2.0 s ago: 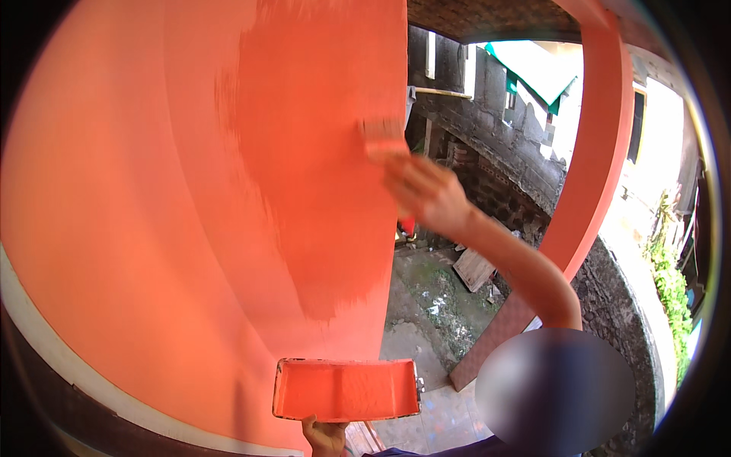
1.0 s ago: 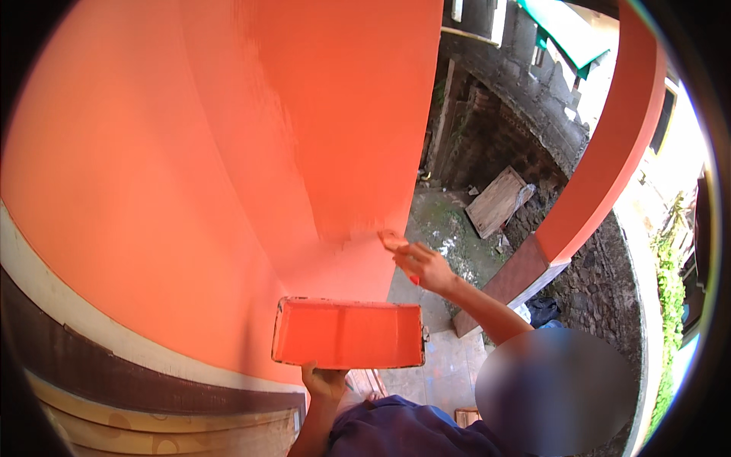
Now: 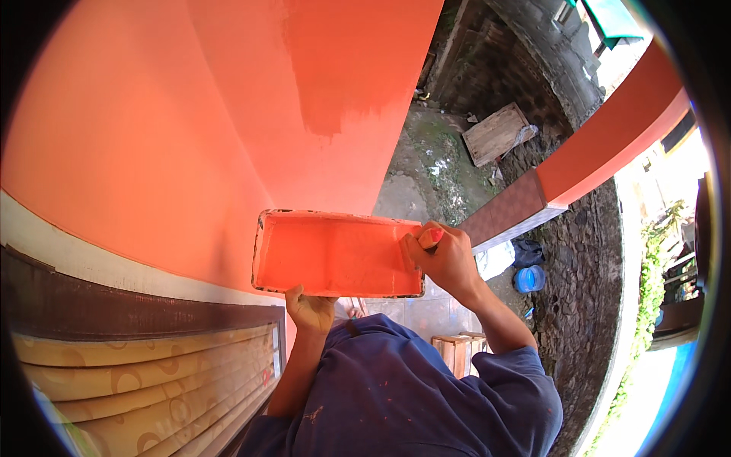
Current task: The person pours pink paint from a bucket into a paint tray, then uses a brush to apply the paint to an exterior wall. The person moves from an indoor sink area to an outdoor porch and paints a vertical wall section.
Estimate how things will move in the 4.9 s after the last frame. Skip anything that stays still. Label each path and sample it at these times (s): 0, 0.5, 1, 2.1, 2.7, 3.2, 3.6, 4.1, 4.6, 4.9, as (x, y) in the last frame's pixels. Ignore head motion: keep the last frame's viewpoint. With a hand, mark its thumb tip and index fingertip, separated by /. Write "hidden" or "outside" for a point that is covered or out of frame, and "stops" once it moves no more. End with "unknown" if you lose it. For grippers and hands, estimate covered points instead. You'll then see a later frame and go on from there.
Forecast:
paintbrush with red-tipped handle: (419, 244) (404, 264) (412, 233) outside (260, 94) hidden (294, 114) (299, 67) outside (308, 110)
right hand: (414, 238)/(425, 244) (406, 273)/(405, 263) (434, 225)/(430, 226) outside (276, 115)/(266, 110) unknown

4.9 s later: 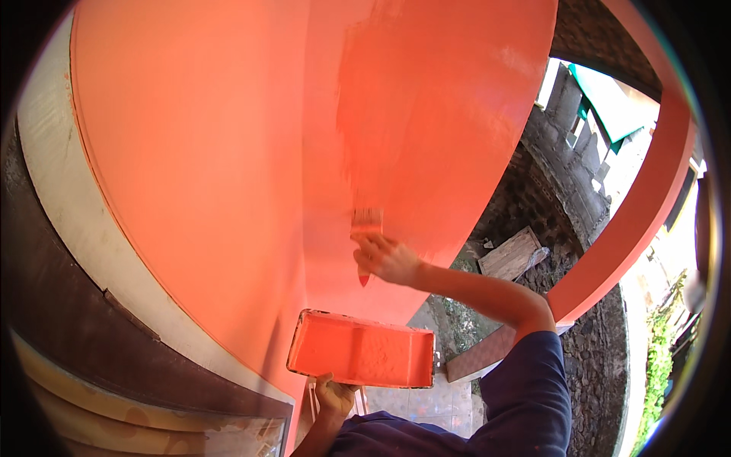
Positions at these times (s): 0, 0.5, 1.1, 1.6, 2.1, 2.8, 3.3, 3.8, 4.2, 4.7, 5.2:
paintbrush with red-tipped handle: (365, 238) (365, 71) (344, 204) (351, 269) (371, 215) (377, 259) (371, 185) (359, 227) (364, 248) (419, 186) (398, 238)
right hand: (368, 260)/(364, 253) (370, 86)/(367, 82) (349, 212)/(345, 210) (353, 276)/(349, 272) (374, 220)/(367, 214) (380, 264)/(375, 260) (373, 201)/(368, 192) (363, 232)/(356, 228) (368, 254)/(362, 251) (421, 198)/(414, 187) (403, 242)/(396, 235)

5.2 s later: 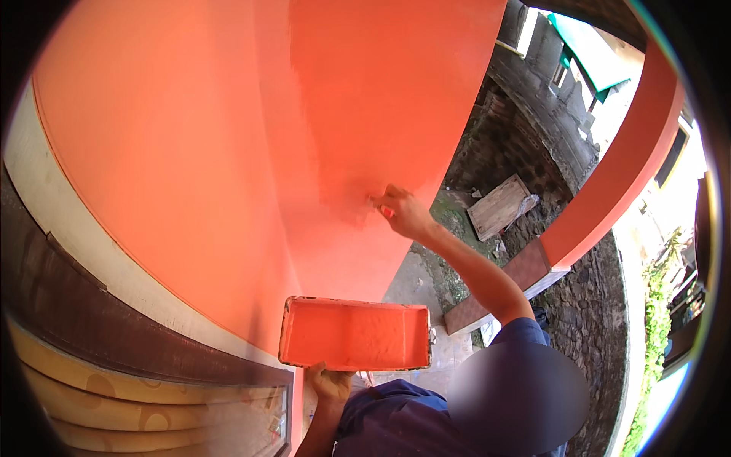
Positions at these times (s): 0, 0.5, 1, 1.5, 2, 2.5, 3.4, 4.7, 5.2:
paintbrush with red-tipped handle: (379, 206) (377, 242) (424, 127) (385, 179) (395, 184) (394, 29) (329, 16) (302, 237) (429, 286)
right hand: (386, 209)/(377, 202) (381, 255)/(370, 249) (426, 143)/(414, 130) (385, 184)/(378, 182) (397, 209)/(392, 198) (390, 37)/(382, 32) (327, 23)/(334, 21) (309, 247)/(299, 242) (430, 293)/(427, 284)

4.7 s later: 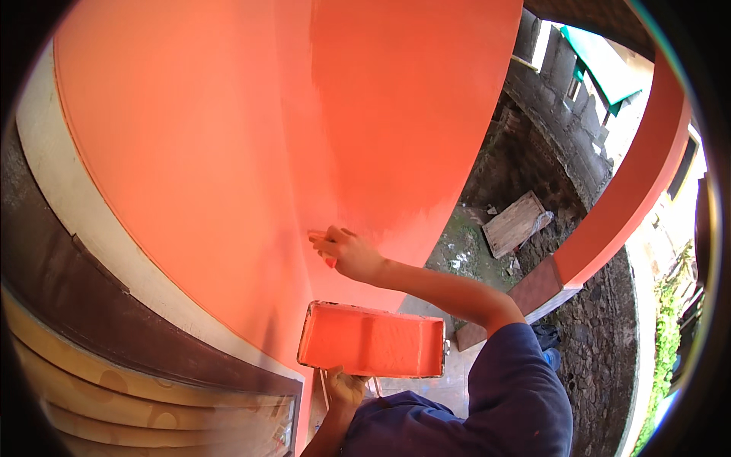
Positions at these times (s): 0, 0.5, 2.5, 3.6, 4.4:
paintbrush with red-tipped handle: (323, 244) (447, 295) (426, 349) (421, 345) (423, 338)
right hand: (329, 254)/(320, 249) (447, 302)/(445, 294) (431, 354)/(431, 350) (420, 352)/(421, 345) (422, 345)/(418, 338)

